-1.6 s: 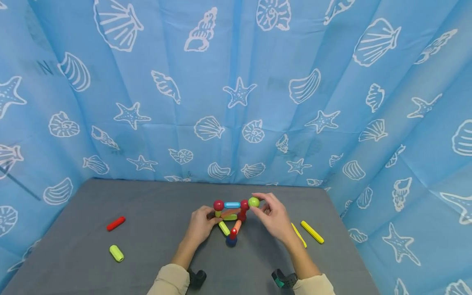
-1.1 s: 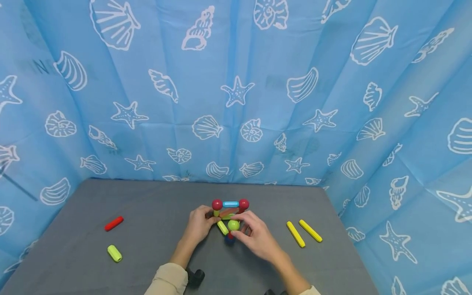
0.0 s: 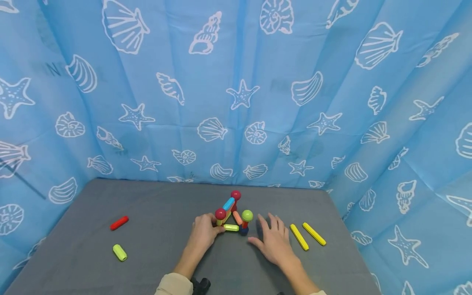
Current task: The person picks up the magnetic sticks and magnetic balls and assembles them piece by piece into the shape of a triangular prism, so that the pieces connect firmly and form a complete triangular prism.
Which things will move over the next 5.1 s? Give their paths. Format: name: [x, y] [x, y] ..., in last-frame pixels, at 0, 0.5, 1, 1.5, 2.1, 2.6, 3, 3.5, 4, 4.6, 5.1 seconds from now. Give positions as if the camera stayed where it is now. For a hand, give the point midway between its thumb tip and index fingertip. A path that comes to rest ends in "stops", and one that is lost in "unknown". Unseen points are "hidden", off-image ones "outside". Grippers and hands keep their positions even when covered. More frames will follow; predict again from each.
long yellow magnetic stick: [299, 237] [299, 237] [274, 218] [237, 202] [231, 220] stops
short lime magnetic stick: [119, 252] [119, 252] [119, 252] [119, 252] [119, 252] [119, 252] [119, 252] hidden hidden [232, 208] [235, 213]
left hand: [226, 227] [226, 227] [226, 226] [226, 226] [226, 226] [226, 227] [221, 225] [135, 237] unknown
right hand: [259, 228] [287, 235] [277, 214] [240, 201] [232, 219] [243, 222] [243, 227] stops

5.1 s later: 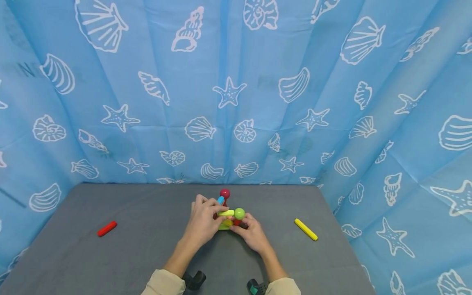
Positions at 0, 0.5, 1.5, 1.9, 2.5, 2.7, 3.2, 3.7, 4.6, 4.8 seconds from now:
green magnetic ball: [239, 214] [239, 214] [215, 221] [208, 213] stops
long yellow magnetic stick: [227, 222] [227, 222] [218, 217] [215, 214] [215, 214] [215, 214] [215, 214] [215, 214] hidden hidden
long yellow magnetic stick: [306, 229] [306, 229] [306, 229] [306, 229] [298, 227] [288, 225] [239, 202] [224, 214] [221, 218] [222, 218]
short lime magnetic stick: [226, 213] [225, 214] [217, 208] [215, 201] stops
left hand: [232, 214] [225, 214] [222, 222] [214, 225] stops
right hand: [235, 226] [236, 225] [232, 238] [271, 226] [299, 227] [291, 222] [243, 197] [225, 214] [233, 213] [234, 220]

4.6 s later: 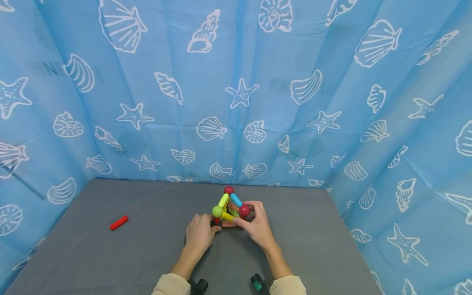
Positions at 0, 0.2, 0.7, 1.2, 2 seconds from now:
short red magnetic stick: [119, 223] [119, 223] [119, 223] [118, 223] [206, 196]
left hand: [223, 226] [223, 226] [182, 217] [123, 223] [206, 198]
right hand: [241, 213] [242, 219] stops

